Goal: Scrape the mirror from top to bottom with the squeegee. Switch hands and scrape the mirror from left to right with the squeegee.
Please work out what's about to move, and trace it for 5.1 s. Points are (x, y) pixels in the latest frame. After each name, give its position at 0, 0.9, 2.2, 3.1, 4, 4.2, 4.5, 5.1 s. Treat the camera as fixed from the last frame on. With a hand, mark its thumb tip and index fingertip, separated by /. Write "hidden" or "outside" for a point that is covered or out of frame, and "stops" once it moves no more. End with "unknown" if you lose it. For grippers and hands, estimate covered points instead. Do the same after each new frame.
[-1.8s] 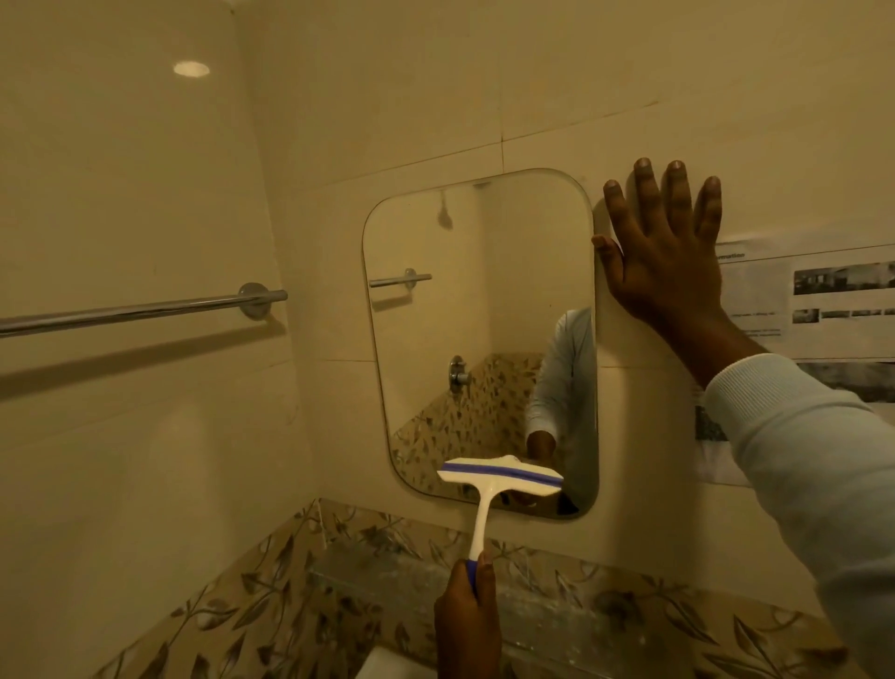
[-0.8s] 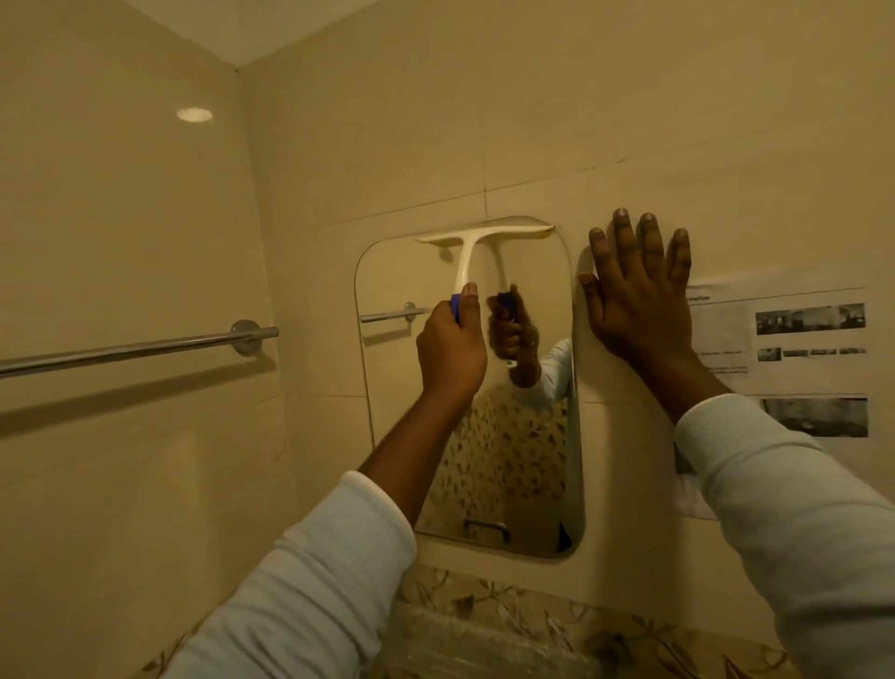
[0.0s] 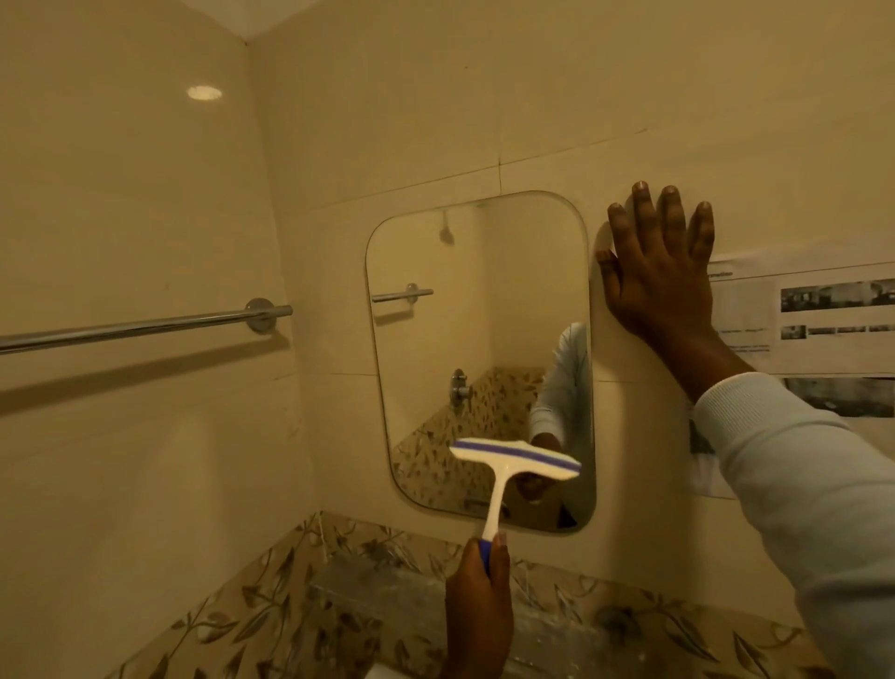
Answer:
white squeegee with blue grip: (496, 501) (418, 439) (459, 276) (407, 279) (540, 248) (570, 248) (602, 257) (454, 314)
left hand: (502, 537)/(504, 560) (431, 478)/(447, 477) (407, 412)/(358, 338) stops
right hand: (606, 250)/(628, 199) (571, 296)/(567, 266) (513, 308)/(521, 296) (450, 284)/(443, 267) (613, 248)/(589, 215) (655, 256)/(624, 217) (696, 260)/(668, 223) (524, 335)/(526, 322)

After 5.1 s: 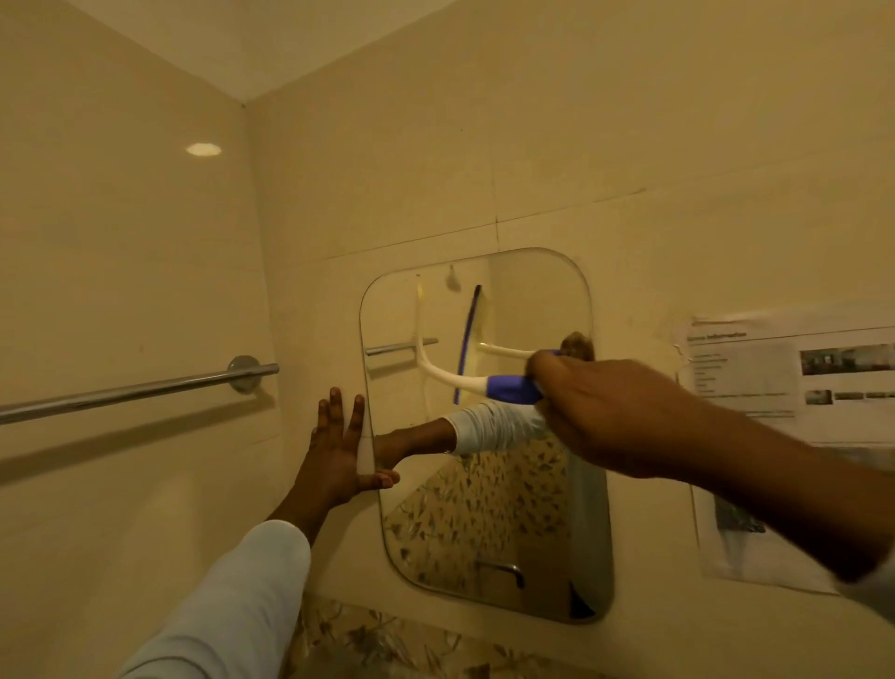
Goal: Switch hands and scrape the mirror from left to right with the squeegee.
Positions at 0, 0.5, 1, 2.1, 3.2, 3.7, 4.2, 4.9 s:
white squeegee with blue grip: (454, 379) (380, 416) (392, 419) (611, 420) (388, 409) (377, 404) (459, 406) (586, 410)
right hand: (532, 403)/(533, 388) (408, 413)/(427, 410) (411, 424)/(433, 414) (667, 436)/(680, 433) (415, 427)/(392, 376) (392, 438)/(383, 374) (491, 413)/(465, 374) (628, 419)/(599, 362)

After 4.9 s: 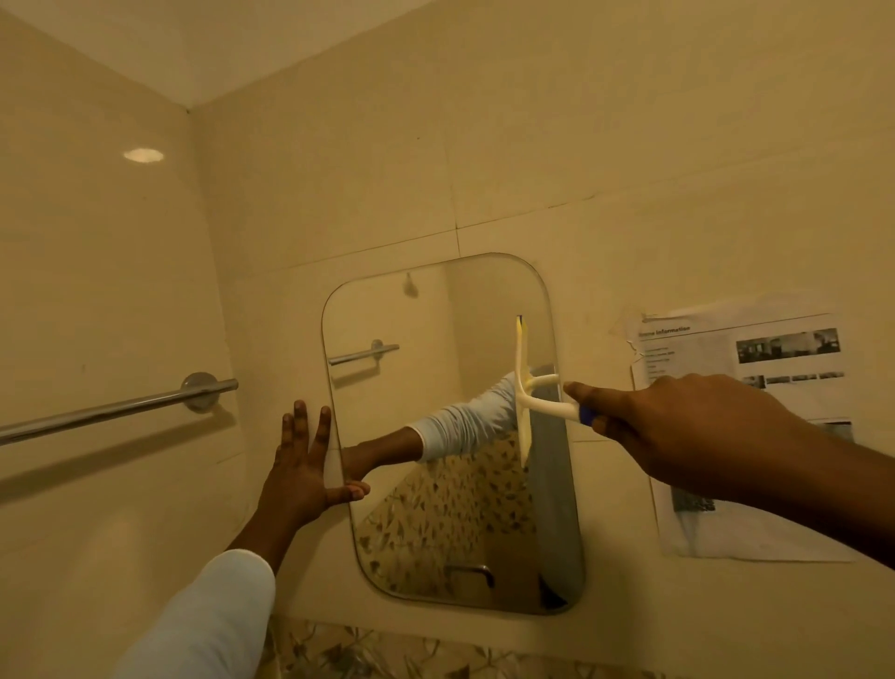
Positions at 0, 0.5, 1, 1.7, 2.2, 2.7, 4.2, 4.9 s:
white squeegee with blue grip: (550, 407) (591, 415) (488, 470) (350, 535) (358, 548) (388, 550) (500, 582) (381, 583)
left hand: (370, 492)/(319, 410) (369, 491)/(319, 411) (346, 461)/(310, 403) (347, 450)/(307, 383) stops
right hand: (589, 413)/(560, 361) (636, 431)/(604, 369) (532, 487)/(506, 427) (386, 544)/(359, 497) (394, 555)/(365, 508) (424, 561)/(397, 516) (544, 647)/(513, 574) (413, 600)/(392, 557)

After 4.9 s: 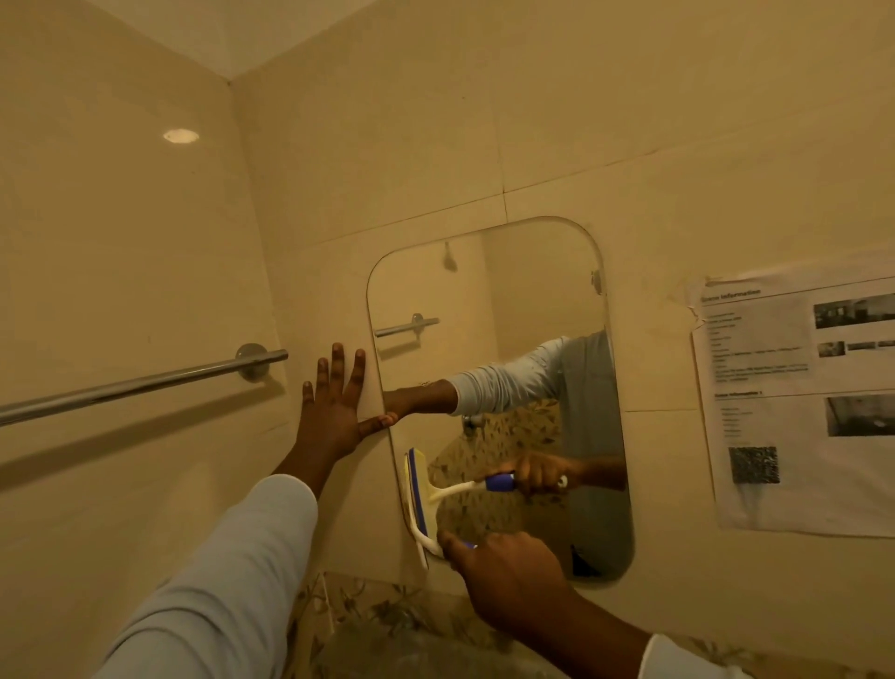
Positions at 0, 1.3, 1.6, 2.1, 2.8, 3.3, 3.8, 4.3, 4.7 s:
white squeegee with blue grip: (431, 545) (681, 581) (664, 499) (523, 273) (522, 267) (517, 308) (536, 410) (547, 518) (522, 454)
right hand: (463, 561)/(440, 521) (750, 637)/(706, 556) (738, 571)/(700, 491) (521, 323)/(514, 337) (521, 305)/(518, 317) (508, 353)/(504, 353) (528, 462)/(516, 460) (530, 572)/(529, 571) unknown

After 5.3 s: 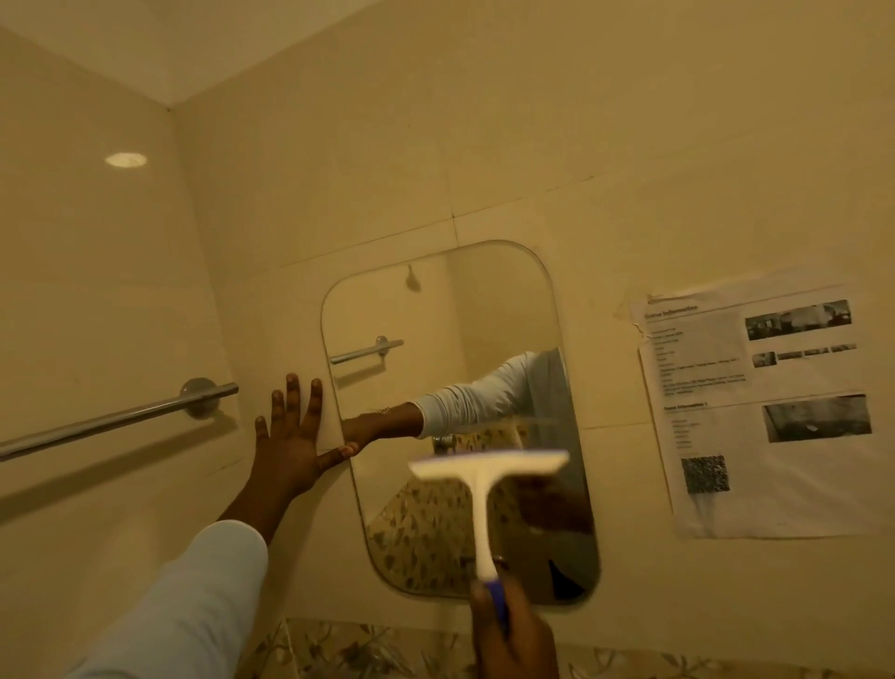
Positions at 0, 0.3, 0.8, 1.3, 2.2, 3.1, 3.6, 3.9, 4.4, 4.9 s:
white squeegee with blue grip: (438, 372) (411, 313) (403, 316) (419, 385) hidden hidden (367, 315) (355, 330) (364, 404) (379, 467)

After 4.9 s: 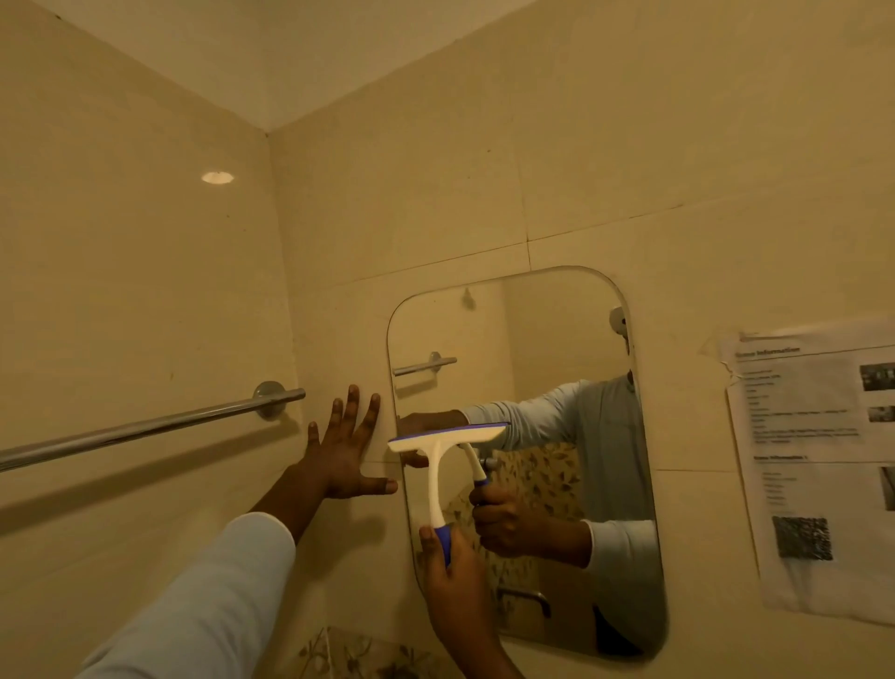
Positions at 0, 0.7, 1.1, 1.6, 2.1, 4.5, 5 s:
white squeegee with blue grip: (434, 486) (451, 568) hidden hidden hidden hidden (479, 344)
left hand: (400, 487)/(375, 396) (411, 455)/(374, 395) unknown
right hand: (423, 527)/(422, 541) (434, 612)/(445, 634) unknown

